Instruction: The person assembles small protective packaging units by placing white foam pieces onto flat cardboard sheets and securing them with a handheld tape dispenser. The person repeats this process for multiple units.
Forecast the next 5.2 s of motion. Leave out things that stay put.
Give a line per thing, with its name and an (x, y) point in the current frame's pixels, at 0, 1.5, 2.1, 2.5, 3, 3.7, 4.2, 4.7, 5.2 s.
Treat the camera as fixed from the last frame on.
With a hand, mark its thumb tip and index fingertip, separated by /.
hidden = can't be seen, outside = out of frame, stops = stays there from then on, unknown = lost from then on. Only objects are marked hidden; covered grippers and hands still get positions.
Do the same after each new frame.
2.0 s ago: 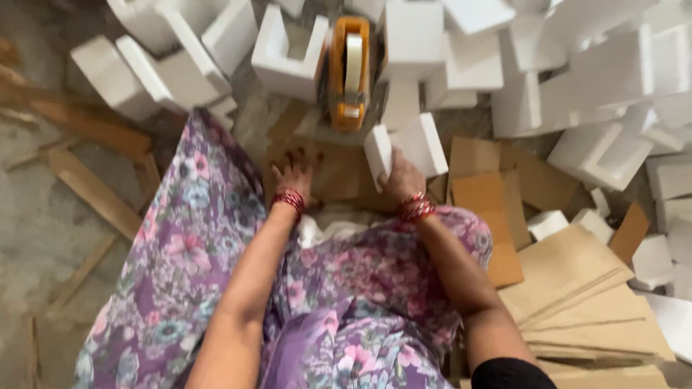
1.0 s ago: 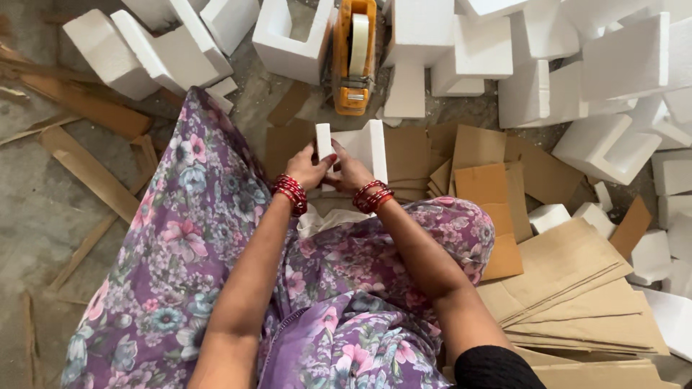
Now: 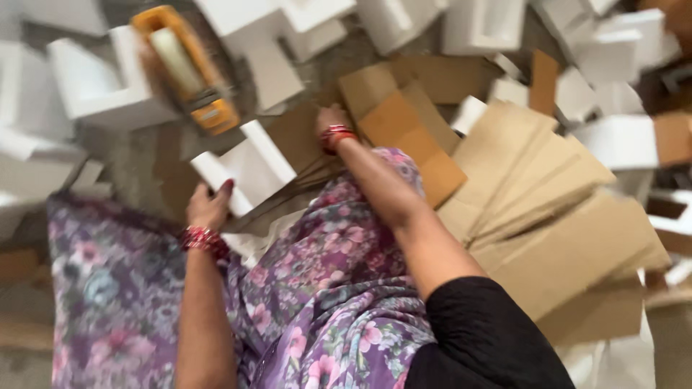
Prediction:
white U-shaped foam piece: (245, 169) (234, 192) (239, 180) (236, 181) (233, 176) (240, 165) (240, 162) (244, 159) (241, 172)
orange-brown creased cardboard sheet: (413, 143) (413, 143) (413, 143) (413, 143) (413, 143) (407, 137) (410, 137) (433, 105) (327, 172)
left hand: (233, 183)/(218, 191) (211, 228)/(190, 183) (239, 227)/(227, 161) (237, 224)/(225, 156) (233, 220)/(228, 173) (230, 214)/(225, 171) (229, 207)/(226, 163) (247, 205)/(236, 157) (244, 218)/(231, 173)
right hand: (325, 123)/(325, 122) (257, 164)/(220, 147) (261, 129)/(247, 110) (245, 167)/(237, 142) (247, 163)/(244, 130) (409, 157)/(407, 123) (404, 162)/(420, 116) (453, 92)/(461, 83) (287, 107)/(275, 95)

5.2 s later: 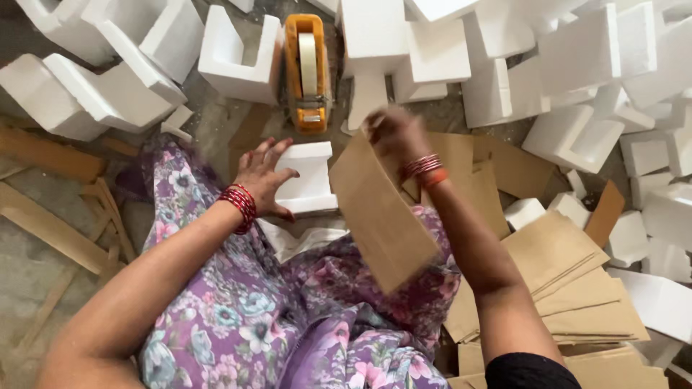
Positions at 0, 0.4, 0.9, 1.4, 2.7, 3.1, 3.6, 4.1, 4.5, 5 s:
white U-shaped foam piece: (304, 178) (305, 178) (307, 180) (280, 199) (305, 183) stops
orange-brown creased cardboard sheet: (383, 211) (370, 117) (421, 72) (313, 183) (307, 184) stops
left hand: (289, 221)/(295, 176) (291, 222)/(295, 177) (291, 223)/(295, 180) (282, 216)/(290, 178) (286, 167)/(282, 159) (296, 161)/(283, 155) (292, 158)/(281, 143) (294, 158)/(280, 142) (294, 165)/(281, 145) (295, 165)/(283, 147)
right hand: (374, 139)/(369, 124) (384, 154)/(382, 136) (397, 119)/(404, 103) (350, 180)/(329, 162) (322, 175)/(324, 173) (316, 179)/(320, 183) (324, 182)/(318, 182) (314, 170)/(311, 169) (327, 175)/(330, 175) (335, 166)/(334, 135)

